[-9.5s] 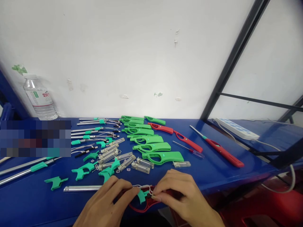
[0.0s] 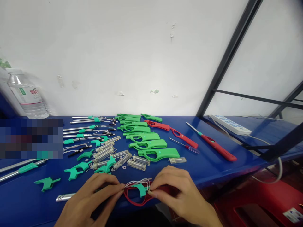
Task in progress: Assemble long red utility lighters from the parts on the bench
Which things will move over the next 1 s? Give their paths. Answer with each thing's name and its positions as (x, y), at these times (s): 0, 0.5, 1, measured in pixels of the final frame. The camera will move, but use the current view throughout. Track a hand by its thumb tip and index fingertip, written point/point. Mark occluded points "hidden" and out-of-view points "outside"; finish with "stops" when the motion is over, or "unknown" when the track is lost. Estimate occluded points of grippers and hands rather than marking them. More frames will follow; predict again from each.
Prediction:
left hand: (122, 191)/(124, 188) (123, 193)/(134, 183) (123, 192)/(135, 188)

